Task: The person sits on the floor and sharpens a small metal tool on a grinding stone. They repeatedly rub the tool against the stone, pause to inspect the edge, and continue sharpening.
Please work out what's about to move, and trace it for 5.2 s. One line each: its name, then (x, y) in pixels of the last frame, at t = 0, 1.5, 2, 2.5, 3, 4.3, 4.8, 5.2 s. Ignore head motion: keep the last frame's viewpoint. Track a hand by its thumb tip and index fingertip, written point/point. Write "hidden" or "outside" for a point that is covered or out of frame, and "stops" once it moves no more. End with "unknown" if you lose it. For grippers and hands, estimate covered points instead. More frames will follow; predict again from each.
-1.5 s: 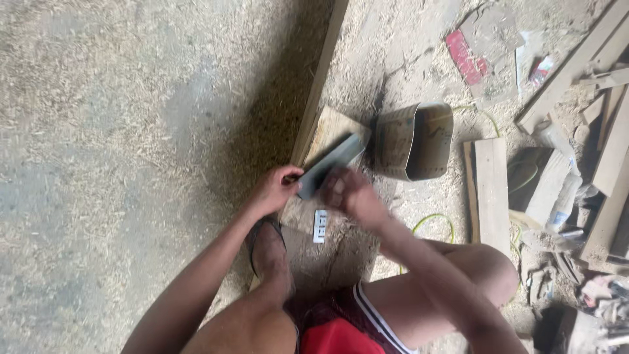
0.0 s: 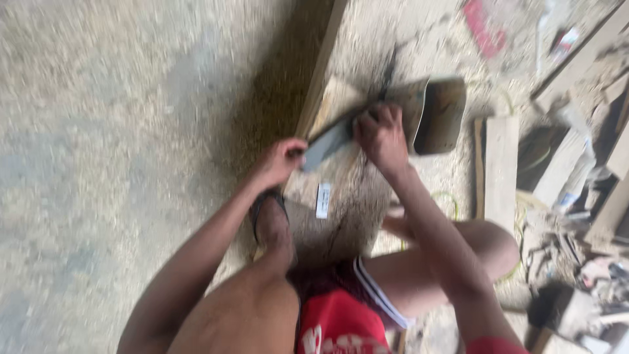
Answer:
small slotted metal planer blade: (366, 120) (335, 172) stops
small slotted metal planer blade: (323, 201) hidden (328, 156) (358, 139) (351, 125) (330, 161) (352, 132) (322, 167)
left hand: (305, 159)/(307, 147) (317, 207)/(323, 204) (332, 154)/(330, 149) (350, 149)/(354, 133) (344, 129)/(346, 120) (307, 159)/(310, 147) (305, 162)/(311, 151) (297, 160)/(303, 147)
right hand: (348, 144)/(351, 136) (338, 185)/(343, 172) (412, 115)/(409, 118) (378, 133)/(378, 118) (345, 167)/(353, 134) (347, 161)/(350, 154) (350, 159)/(349, 144) (333, 174)/(339, 148)

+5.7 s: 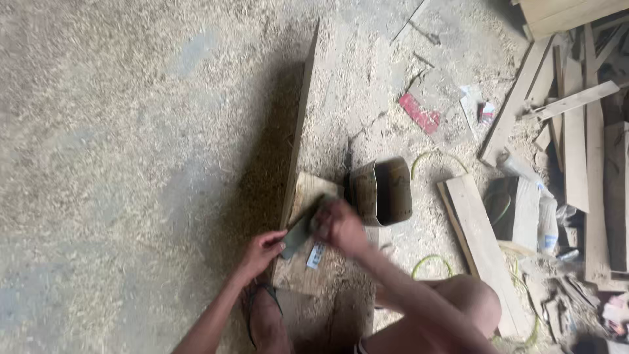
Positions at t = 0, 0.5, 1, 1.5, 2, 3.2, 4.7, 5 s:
small slotted metal planer blade: (319, 216) (321, 212) (300, 242) (320, 209) (318, 210) (330, 204) (327, 211) (326, 211)
right hand: (320, 234)/(320, 226) (325, 233)/(315, 219) (319, 240)/(311, 224) (318, 230)/(317, 216) (319, 232)/(316, 216) (323, 226)/(320, 219) (326, 238)/(322, 229) (330, 245)/(316, 233)

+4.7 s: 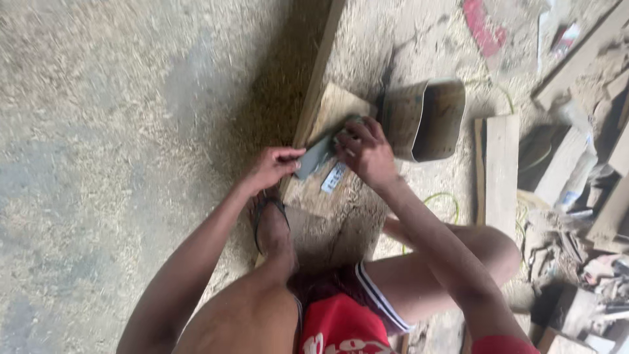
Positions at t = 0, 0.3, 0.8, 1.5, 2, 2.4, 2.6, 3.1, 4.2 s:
small slotted metal planer blade: (348, 134) (347, 133) (343, 144) (349, 132) (357, 123) (331, 162) (350, 132) (362, 122) (318, 189)
right hand: (342, 162)/(340, 152) (344, 169)/(332, 155) (347, 152)/(338, 150) (339, 152)/(343, 136) (341, 147)/(342, 139) (329, 170)/(323, 165) (344, 156)/(340, 142) (343, 145)/(344, 137) (323, 196)/(315, 188)

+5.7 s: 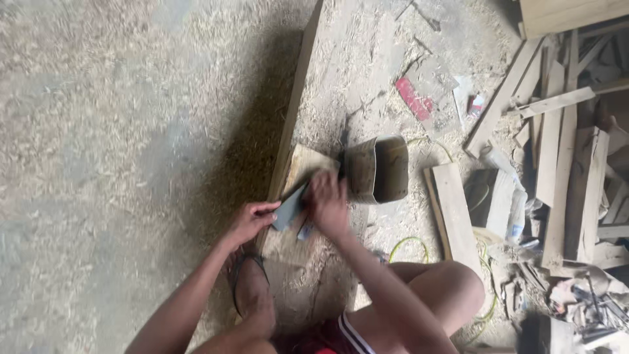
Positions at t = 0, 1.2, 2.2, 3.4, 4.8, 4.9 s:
small slotted metal planer blade: (314, 189) (311, 187) hidden (315, 197) (322, 192) (328, 181)
left hand: (276, 218)/(280, 203) (275, 218)/(278, 203) (300, 197)/(302, 180) (278, 223)/(282, 209) stops
right hand: (317, 198)/(311, 170) (312, 205)/(311, 179) (313, 174)/(324, 150) (306, 203)/(310, 180) (319, 203)/(305, 187) (322, 210)/(315, 186)

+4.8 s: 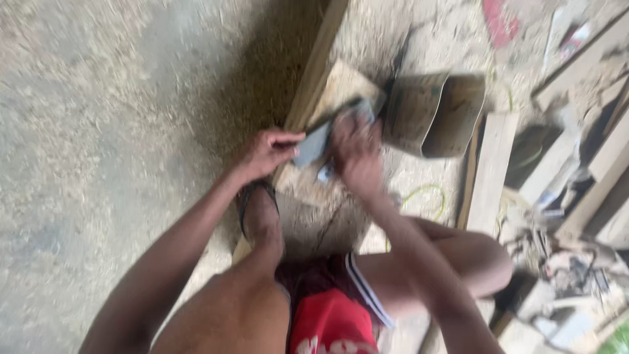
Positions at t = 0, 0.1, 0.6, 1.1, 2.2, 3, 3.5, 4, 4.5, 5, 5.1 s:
small slotted metal planer blade: (352, 126) (362, 114) (342, 143) (324, 152) (311, 146) (296, 153) (304, 145) (310, 126) (325, 112) (323, 118) (297, 141)
left hand: (297, 155)/(303, 140) (297, 154)/(304, 140) (298, 155)/(304, 140) (301, 147)/(302, 126) (317, 163)/(327, 139) (300, 166)/(321, 142) (308, 159)/(329, 135) (312, 152)/(322, 124) (320, 141)/(330, 113) (317, 140)/(328, 115) (307, 153)/(316, 128)
right hand: (346, 138)/(334, 117) (347, 145)/(345, 117) (335, 148)/(334, 123) (411, 132)/(405, 121) (422, 90)/(412, 84) (455, 87)/(449, 73) (444, 95)/(438, 83) (439, 97)/(432, 86) (434, 91)/(428, 79) (424, 95)/(422, 87) (426, 94)/(427, 85)

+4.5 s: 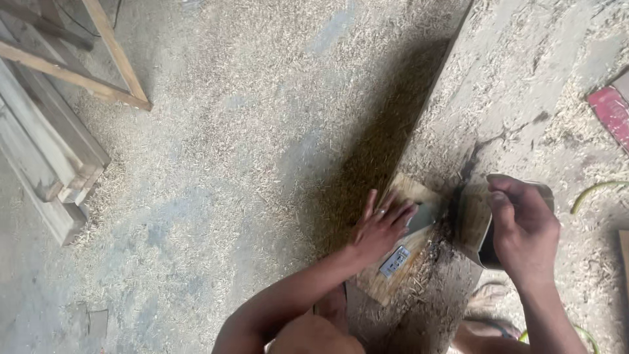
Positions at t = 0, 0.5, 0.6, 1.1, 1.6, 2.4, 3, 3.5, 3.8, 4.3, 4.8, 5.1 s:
small slotted metal planer blade: (403, 213) (401, 219) (374, 237) (372, 241) (385, 228) (364, 245) (422, 215) (405, 222) (395, 226) (423, 214) (425, 216) (384, 236)
left hand: (397, 239)/(408, 214) (396, 239)/(407, 216) (384, 249)/(393, 227) (382, 254)/(393, 233) (382, 251)/(397, 230) (357, 263)/(378, 242) (398, 233)/(424, 218) (398, 237)/(404, 224) (394, 240)/(406, 224) (393, 238)/(417, 218) (403, 236)/(424, 216) (384, 256)/(400, 231)
right hand: (501, 200)/(494, 189) (493, 203)/(490, 195) (495, 202)/(497, 194) (513, 202)/(515, 194) (513, 202)/(512, 192) (519, 214)/(516, 207) (504, 192)/(493, 196) (433, 215)/(421, 219) (451, 212)/(445, 205) (504, 194)/(494, 190) (519, 199)/(509, 201) (527, 203)/(517, 201)

